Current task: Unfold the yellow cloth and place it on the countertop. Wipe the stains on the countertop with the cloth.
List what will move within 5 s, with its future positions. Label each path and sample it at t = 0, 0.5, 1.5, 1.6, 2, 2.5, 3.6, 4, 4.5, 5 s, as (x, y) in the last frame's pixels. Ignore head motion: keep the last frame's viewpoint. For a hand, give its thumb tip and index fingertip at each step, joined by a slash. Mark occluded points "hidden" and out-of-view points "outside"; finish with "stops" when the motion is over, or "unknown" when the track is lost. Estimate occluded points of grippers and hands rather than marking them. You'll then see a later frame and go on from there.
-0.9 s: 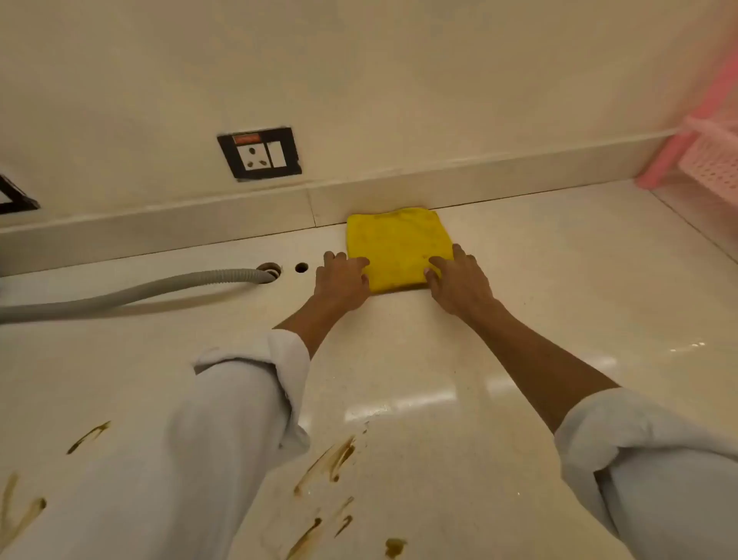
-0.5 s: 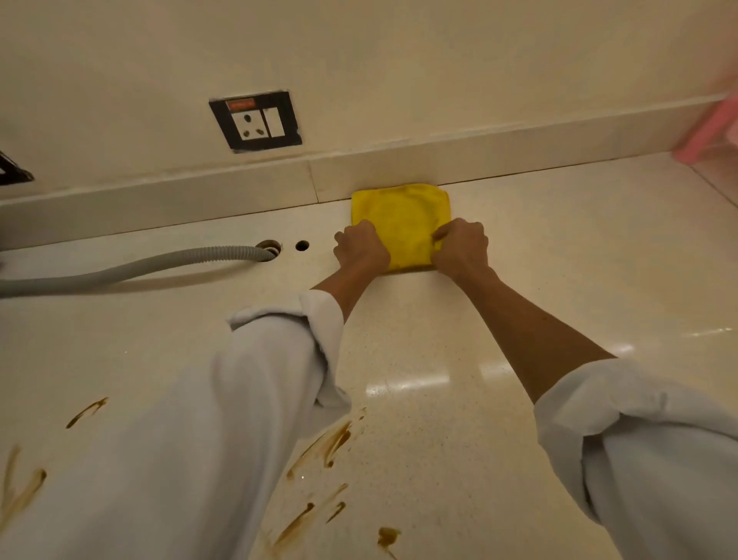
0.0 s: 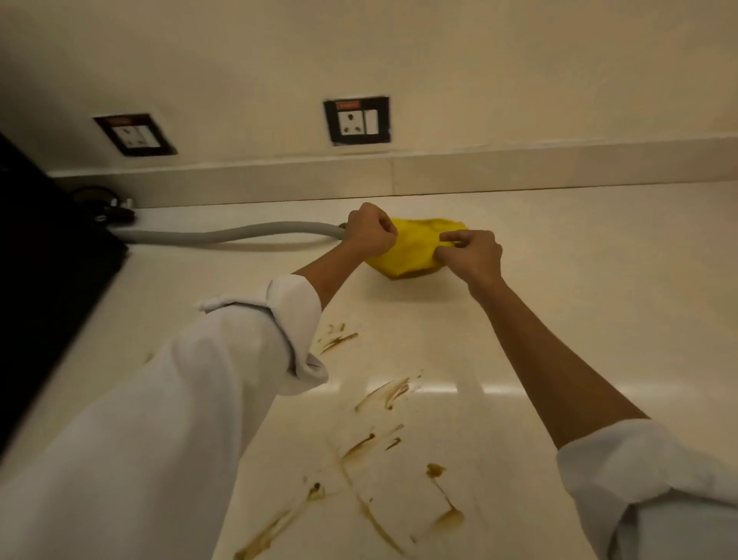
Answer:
yellow cloth: (415, 246) (227, 261) (197, 316) (196, 321) (227, 303) (142, 385) (138, 428) (178, 482) (247, 416) (244, 350)
left hand: (386, 237)/(392, 235) (185, 245)/(197, 245) (119, 326)/(121, 305) (114, 328)/(121, 305) (105, 324)/(110, 299) (93, 322)/(95, 299) (80, 400)/(98, 364) (85, 454)/(106, 394) (127, 445)/(126, 392) (123, 444)/(117, 387)
right hand: (441, 253)/(441, 236) (254, 264)/(257, 242) (138, 324)/(175, 285) (136, 332)/(174, 289) (175, 298)/(212, 267) (75, 393)/(117, 345) (65, 447)/(100, 387) (102, 495)/(150, 423) (188, 407)/(231, 361) (180, 353)/(226, 311)

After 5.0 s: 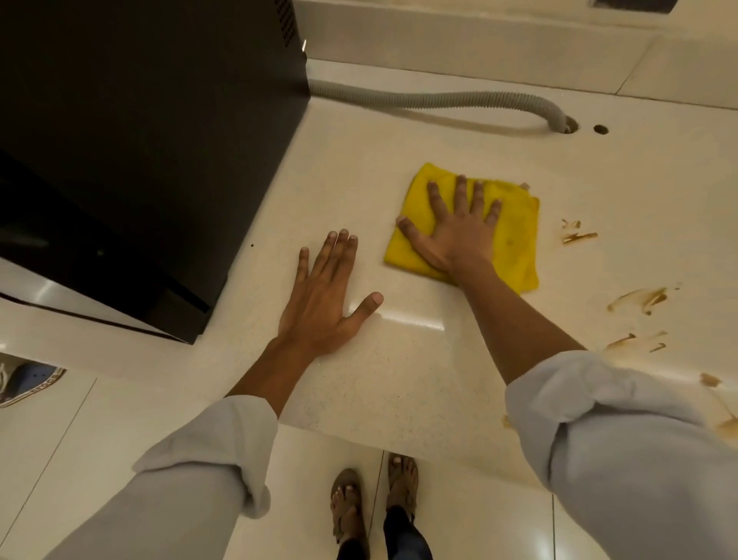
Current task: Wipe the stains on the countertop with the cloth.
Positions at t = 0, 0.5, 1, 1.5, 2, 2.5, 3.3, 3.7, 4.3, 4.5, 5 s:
yellow cloth: (466, 229) (441, 337) (559, 402) (636, 354) (616, 255) (546, 293) (728, 385) (658, 279) (593, 382) (659, 426) outside
left hand: (375, 293)/(350, 236) (364, 288)/(353, 244) (423, 289)/(405, 238) (490, 264)/(468, 224) (498, 258)/(467, 216) (498, 253)/(474, 214) (498, 262)/(476, 226) (499, 260)/(477, 224) (508, 267)/(472, 241) (589, 273)/(549, 252) (678, 309)/(651, 294)
right hand: (404, 217)/(438, 185) (376, 318)/(408, 273) (500, 364)/(526, 322) (586, 312)/(604, 280) (564, 228)/(589, 201) (490, 272)/(510, 234) (670, 339)/(692, 308) (611, 249)/(630, 222) (531, 361)/(547, 309) (587, 396)/(607, 341) (696, 333)/(687, 291)

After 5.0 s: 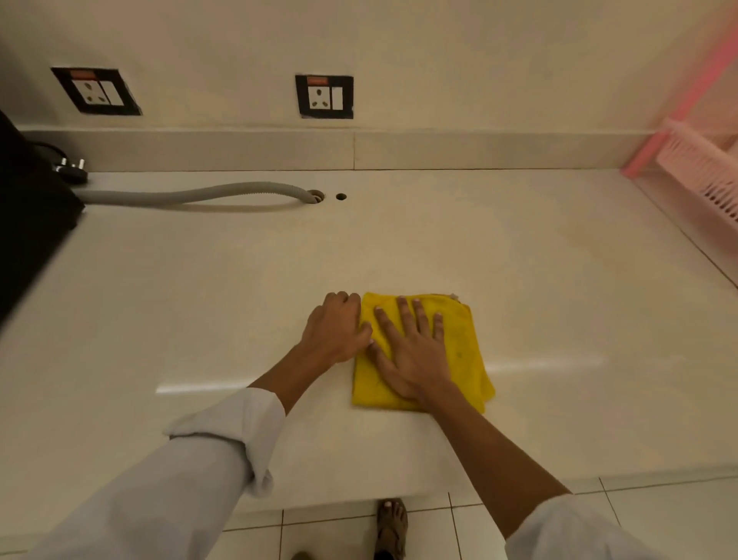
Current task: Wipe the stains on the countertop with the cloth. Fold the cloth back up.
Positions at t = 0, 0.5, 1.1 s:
yellow cloth: (421, 352) (413, 348) (421, 221)
left hand: (368, 322)/(354, 315) (371, 319)/(363, 290) (387, 205)/(378, 187)
right hand: (370, 338)/(380, 306) (435, 330)/(442, 299) (446, 208)/(446, 185)

